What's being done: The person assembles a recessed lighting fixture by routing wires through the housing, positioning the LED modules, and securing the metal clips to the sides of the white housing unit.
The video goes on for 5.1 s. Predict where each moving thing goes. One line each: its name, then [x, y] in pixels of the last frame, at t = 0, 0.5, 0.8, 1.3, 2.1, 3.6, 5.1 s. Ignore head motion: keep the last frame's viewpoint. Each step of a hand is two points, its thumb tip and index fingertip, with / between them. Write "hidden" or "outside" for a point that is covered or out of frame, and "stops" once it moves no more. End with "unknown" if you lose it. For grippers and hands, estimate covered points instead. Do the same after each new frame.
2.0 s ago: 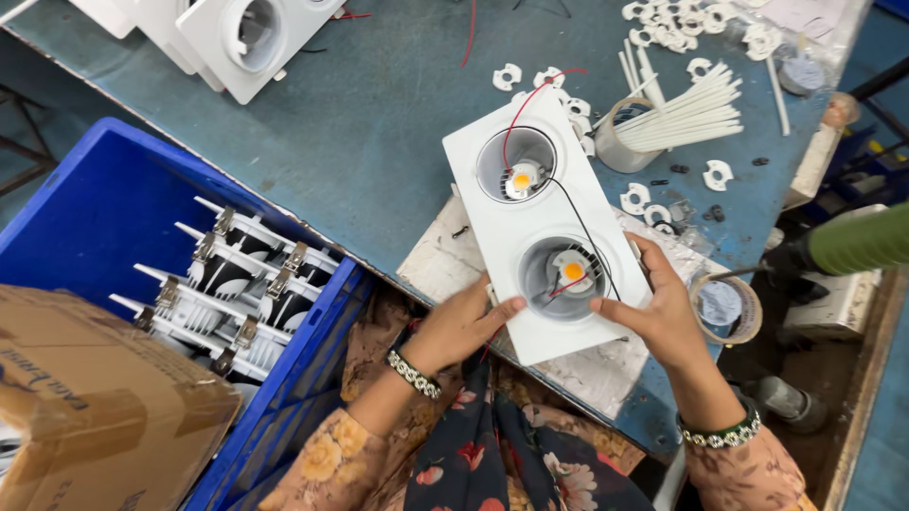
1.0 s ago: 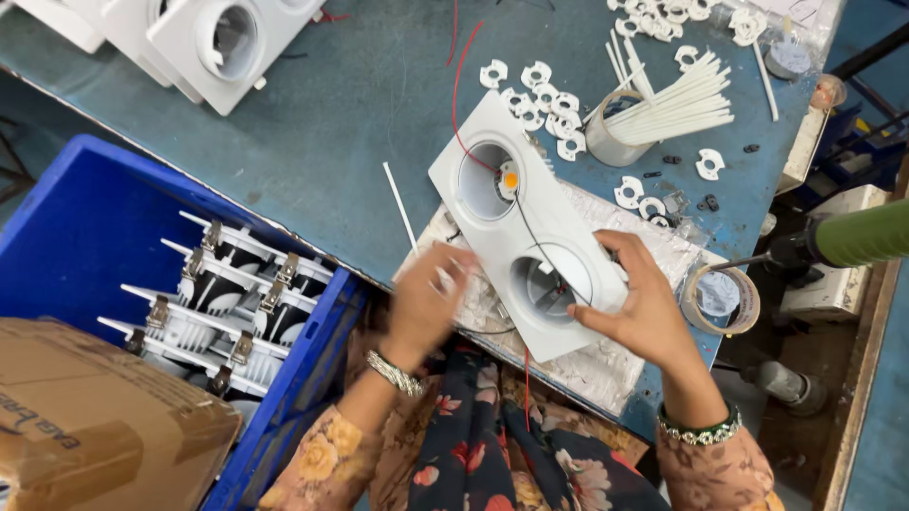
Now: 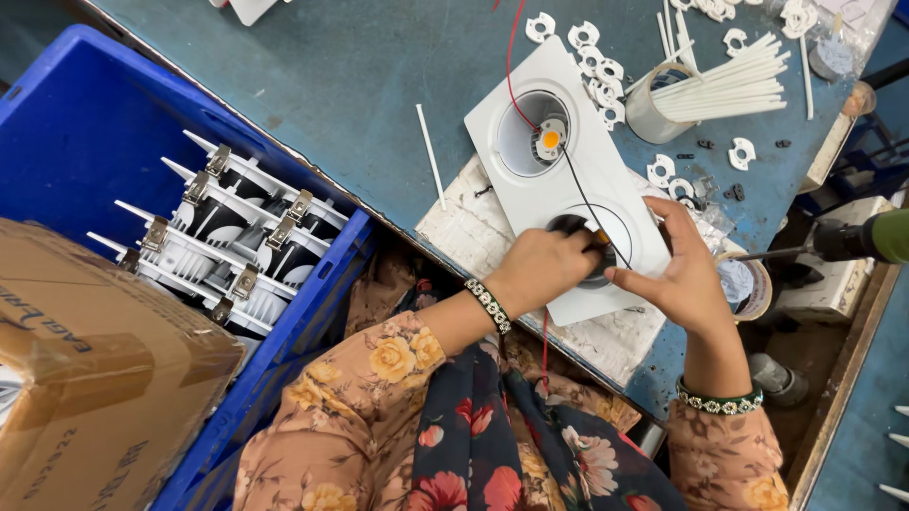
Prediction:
left hand: [580, 266]/[584, 264] [573, 269]/[574, 260] [500, 242]/[509, 237] [570, 271]/[587, 256] [566, 264]/[586, 252] [554, 286]/[575, 262] [553, 327]/[582, 263]
right hand: [610, 275]/[637, 204] [610, 279]/[638, 206] [611, 275]/[638, 202] [610, 268]/[640, 200] [704, 342]/[705, 346] [716, 300]/[712, 269] [613, 272]/[620, 264]

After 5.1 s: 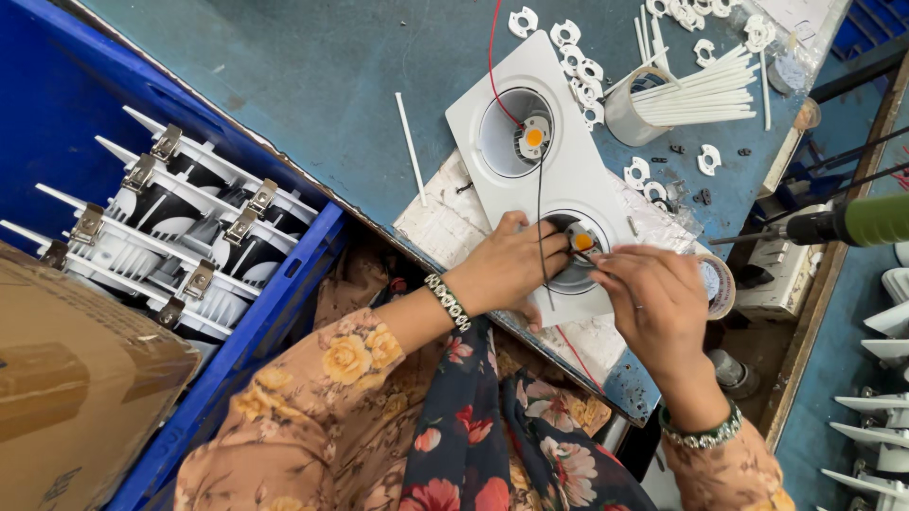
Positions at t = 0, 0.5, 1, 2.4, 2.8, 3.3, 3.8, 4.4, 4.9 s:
thin dark metal pick tool: [588, 260] [601, 261] [585, 273] [646, 283] [642, 282] hidden hidden hidden hidden
left hand: [530, 326]/[560, 262] [532, 327]/[564, 256] [529, 334]/[570, 263] [555, 254]/[568, 244] [557, 250]/[566, 246] [551, 255]/[557, 246] [554, 251]/[575, 240] [530, 271]/[541, 265] [539, 272]/[547, 269]
right hand: [596, 271]/[604, 264] [608, 267]/[619, 267] [588, 278]/[593, 276] [660, 286]/[668, 286] [649, 283]/[652, 283] [607, 271]/[613, 263] [676, 290]/[683, 266] [610, 280]/[630, 249] [611, 279]/[634, 250]

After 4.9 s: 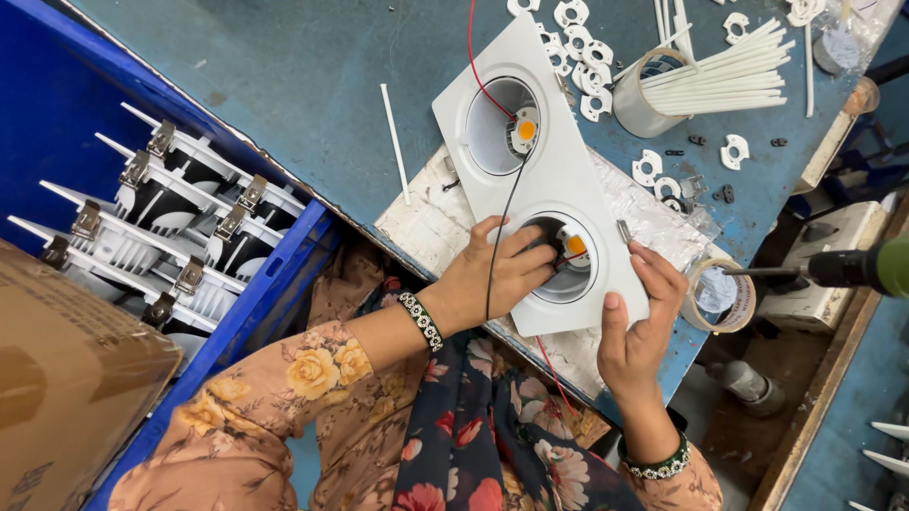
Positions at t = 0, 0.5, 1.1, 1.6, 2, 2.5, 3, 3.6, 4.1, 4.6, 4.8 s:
thin dark metal pick tool: hidden hidden hidden hidden hidden [708, 344] [570, 290] [564, 281] hidden hidden hidden
right hand: [607, 291]/[634, 260] [610, 292]/[633, 259] [614, 293]/[640, 260] [653, 292]/[660, 276] [607, 309]/[622, 285] [782, 367]/[775, 367] [579, 289]/[587, 293] [579, 278]/[584, 284] [564, 262]/[570, 260] [570, 268]/[569, 266] [574, 279]/[570, 278]

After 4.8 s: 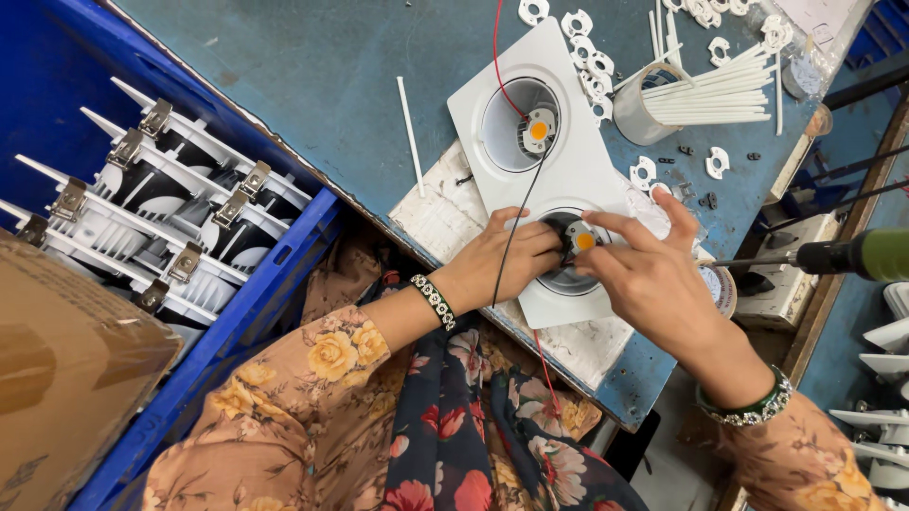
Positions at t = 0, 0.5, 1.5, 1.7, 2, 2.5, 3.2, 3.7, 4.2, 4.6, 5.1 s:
thin dark metal pick tool: hidden hidden hidden hidden hidden hidden [597, 262] [668, 271] [747, 281] hidden hidden
right hand: [591, 266]/[588, 265] [583, 263]/[580, 258] [587, 257]/[591, 254] [589, 261]/[595, 258] [599, 263]/[596, 258] [604, 258]/[596, 250] [611, 269]/[611, 259] [603, 278]/[597, 259] [783, 325]/[792, 313] [620, 304]/[629, 293] [620, 283]/[617, 243]

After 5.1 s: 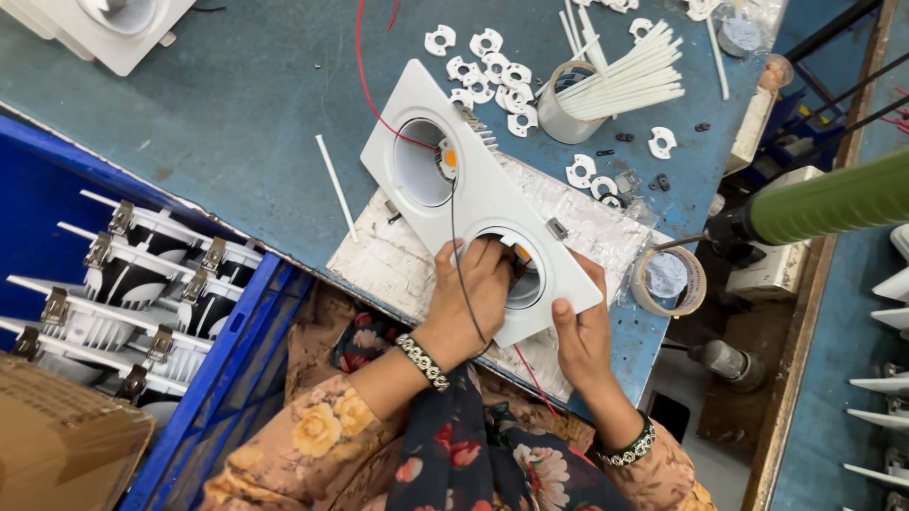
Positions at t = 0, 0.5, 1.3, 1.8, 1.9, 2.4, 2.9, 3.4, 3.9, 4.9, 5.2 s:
left hand: [500, 286]/[507, 274] [495, 289]/[505, 281] [507, 279]/[514, 281] [513, 275]/[518, 275] [513, 274]/[521, 271] [517, 273]/[523, 268] [514, 276]/[516, 275] [520, 272]/[527, 265] [513, 279]/[519, 274] stops
right hand: [557, 297]/[557, 255] [557, 295]/[560, 261] [566, 297]/[571, 266] [569, 295]/[572, 266] [568, 295]/[570, 265] [565, 299]/[568, 268] [564, 300]/[566, 270] [561, 303]/[566, 270] [564, 302]/[570, 272] [586, 291]/[578, 275] [583, 294]/[576, 275]

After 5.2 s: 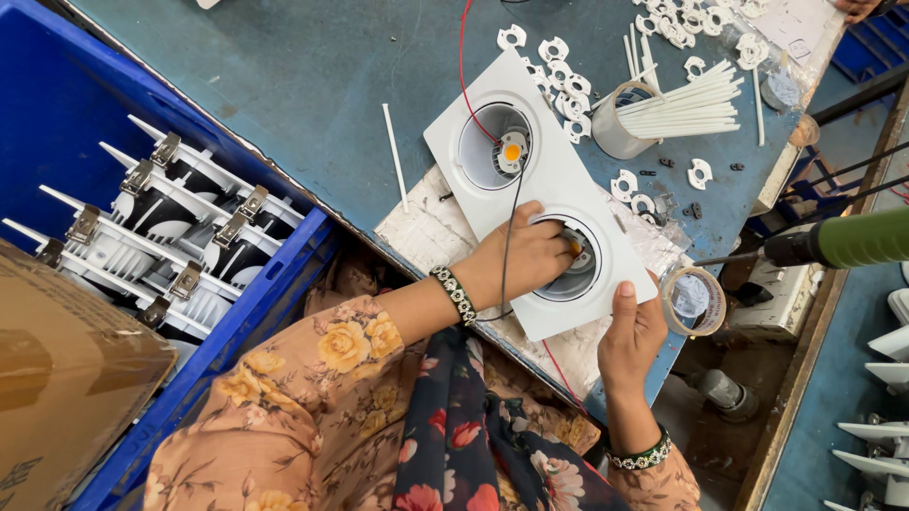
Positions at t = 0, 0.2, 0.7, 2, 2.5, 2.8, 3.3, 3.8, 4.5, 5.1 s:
left hand: [555, 260]/[561, 264] [555, 260]/[554, 268] [557, 260]/[555, 266] [543, 278]/[552, 274] [538, 268]/[545, 274] [546, 273]/[549, 279] [546, 273]/[554, 277] [552, 272]/[558, 273] [535, 270]/[546, 275] [541, 270]/[550, 276]

